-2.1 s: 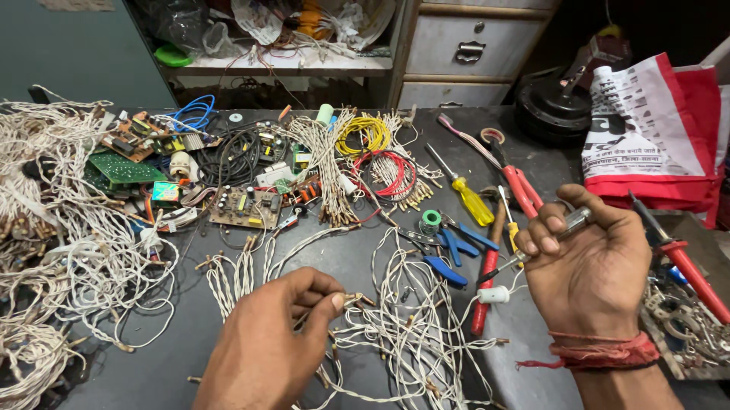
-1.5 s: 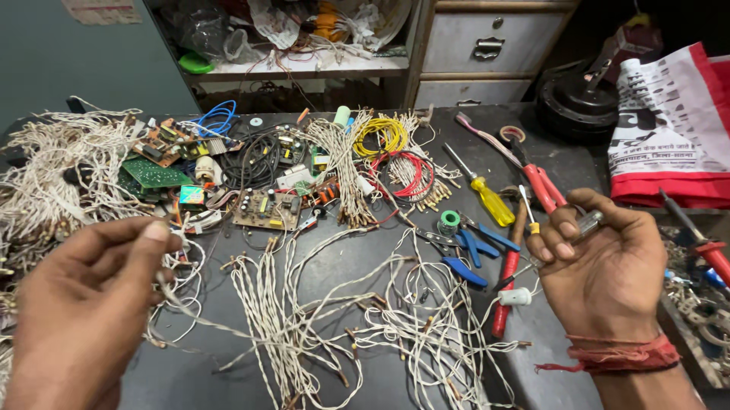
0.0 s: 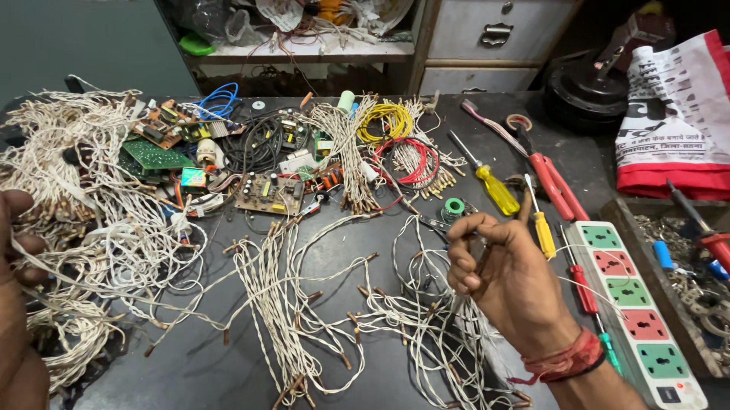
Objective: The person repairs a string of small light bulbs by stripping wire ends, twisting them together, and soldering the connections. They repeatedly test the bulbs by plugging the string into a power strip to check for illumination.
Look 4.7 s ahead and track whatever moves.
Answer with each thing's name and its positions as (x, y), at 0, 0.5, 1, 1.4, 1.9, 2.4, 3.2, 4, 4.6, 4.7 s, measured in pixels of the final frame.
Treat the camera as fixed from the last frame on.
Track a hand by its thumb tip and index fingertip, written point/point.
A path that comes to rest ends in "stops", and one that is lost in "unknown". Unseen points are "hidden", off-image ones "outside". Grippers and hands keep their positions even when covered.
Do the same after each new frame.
clear tester screwdriver with metal cap: (467, 279) (455, 279) (504, 264) (443, 332) (464, 255) (445, 206) (441, 209) (442, 206) (411, 212) (409, 214)
white twisted string of small bulbs: (342, 319) (338, 319) (341, 315) (339, 318) (326, 319) (341, 297) (361, 292) (336, 299) (296, 315) (296, 314)
left hand: (3, 203)/(37, 208) outside/(12, 184) (10, 199)/(44, 205) outside/(2, 186) (112, 201)/(116, 195) (323, 287)/(321, 282) (340, 299)/(340, 290) (308, 266)/(307, 266) (224, 225)/(227, 224) (213, 221)/(214, 224)
right hand: (491, 225)/(459, 237) (487, 221)/(455, 236) (462, 269)/(464, 284) (429, 350)/(427, 338) (515, 179)/(472, 186) (491, 176)/(479, 179) (485, 179)/(475, 189) (489, 177)/(478, 179) (440, 172)/(434, 192) (436, 174)/(432, 194)

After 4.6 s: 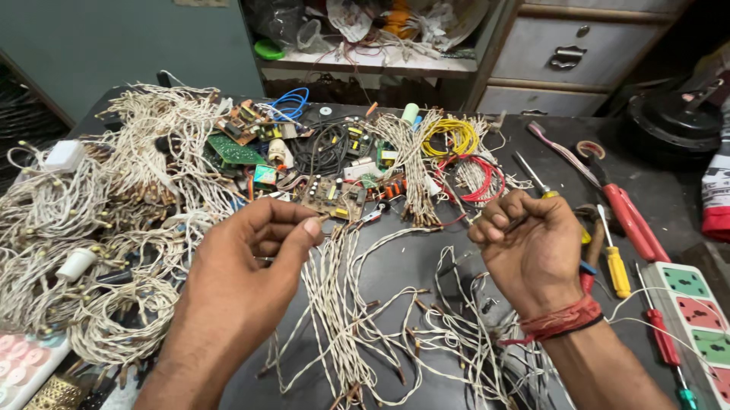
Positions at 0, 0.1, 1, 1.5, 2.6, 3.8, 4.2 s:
clear tester screwdriver with metal cap: (493, 236) (490, 237) (478, 251) (479, 246) (475, 248) stops
left hand: (315, 229)/(314, 228) (305, 224)/(301, 226) (289, 224)/(285, 226) stops
right hand: (531, 197)/(522, 218) (526, 199)/(519, 219) (509, 207)/(502, 227) (508, 208)/(498, 226) stops

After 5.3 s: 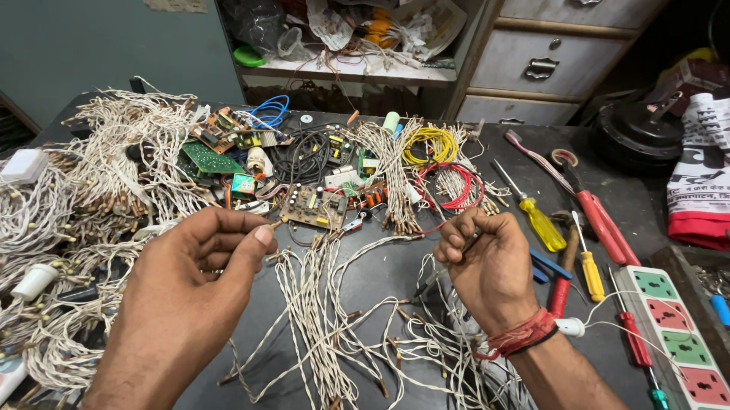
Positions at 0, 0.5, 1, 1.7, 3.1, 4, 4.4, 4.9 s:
white twisted string of small bulbs: (356, 336) (353, 334) (352, 321) (349, 327) (370, 333) (362, 314) (353, 322) (350, 319)
left hand: (263, 238)/(259, 240) (276, 242)/(270, 240) (254, 331)/(269, 329) (252, 310)/(250, 301) (335, 398)/(351, 306) outside/(452, 356) outside/(446, 375) outside/(446, 370)

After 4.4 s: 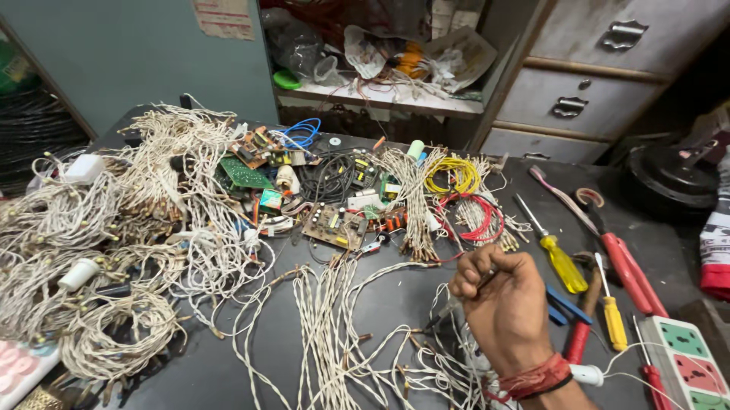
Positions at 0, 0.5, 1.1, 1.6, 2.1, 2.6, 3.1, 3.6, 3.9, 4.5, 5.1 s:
clear tester screwdriver with metal cap: (465, 294) (465, 296) (470, 291) (469, 296) (465, 297) (466, 296) (499, 279) (515, 290) (506, 287) stops
white twisted string of small bulbs: (359, 347) (357, 344) (335, 300) (411, 374) (411, 370) (409, 369) (412, 365) (421, 333) (415, 333) (421, 329) (423, 324)
left hand: outside outside/(447, 408) (423, 398)/(417, 367) (414, 322)/(413, 294) (407, 334)/(400, 327) (405, 332)/(401, 324) (405, 318)/(401, 316) (412, 291)/(400, 287) (404, 291)/(402, 287) (413, 291)/(407, 288) (413, 288)/(418, 280)
right hand: (499, 253)/(491, 273) (499, 254)/(489, 272) (503, 254)/(493, 272) (501, 257)/(491, 276) (499, 256)/(488, 276) (505, 254)/(497, 274) (539, 234)/(526, 256) (460, 299)/(451, 283) (454, 292)/(445, 277) (454, 288)/(448, 276) (458, 282)/(453, 274)

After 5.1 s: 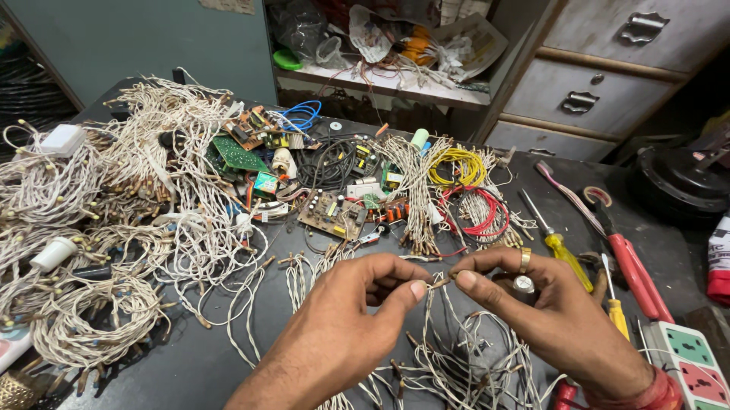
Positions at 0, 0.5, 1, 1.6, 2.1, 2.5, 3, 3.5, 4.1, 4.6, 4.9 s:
right hand: (467, 284)/(461, 274) (467, 284)/(460, 275) (470, 290)/(463, 282) (472, 286)/(469, 283) (474, 283)/(467, 277) (476, 284)/(469, 282) (475, 282)/(471, 278) (473, 283)/(462, 279) (474, 290)/(474, 276) (476, 286)/(462, 279) (472, 289)/(476, 275)

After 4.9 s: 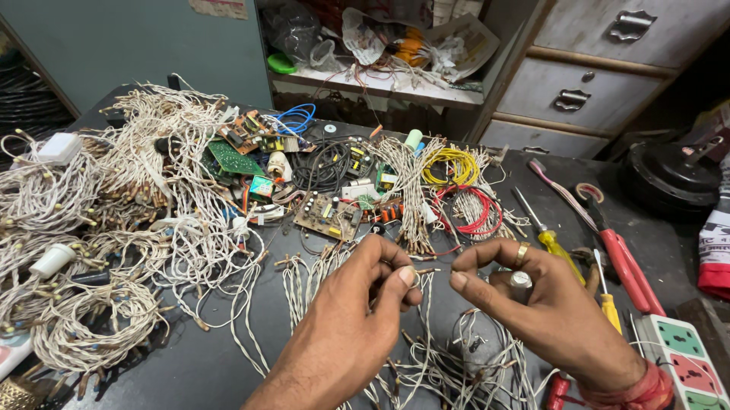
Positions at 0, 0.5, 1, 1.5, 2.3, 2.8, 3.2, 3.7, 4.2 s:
clear tester screwdriver with metal cap: (520, 284) (513, 287) (474, 289) (460, 311) (474, 293) (470, 296) (475, 297) (480, 293) (485, 290)
white twisted string of small bulbs: (425, 326) (421, 323) (401, 305) (404, 303) (412, 304) (417, 308) stops
left hand: (405, 274)/(405, 271) (400, 261)/(389, 261) (399, 256)/(393, 254) (406, 259)/(404, 267) (407, 264)/(410, 263) (410, 261)/(415, 262) (405, 258)/(415, 262) (403, 255)/(416, 263) (413, 272)/(414, 271)
right hand: (459, 284)/(464, 270) (459, 288)/(465, 291) (424, 270)/(412, 270) (435, 271)/(418, 265) (429, 267)/(420, 275) (423, 280)/(417, 281) (428, 283)/(423, 280) (432, 276)/(425, 281) (437, 264)/(426, 264)

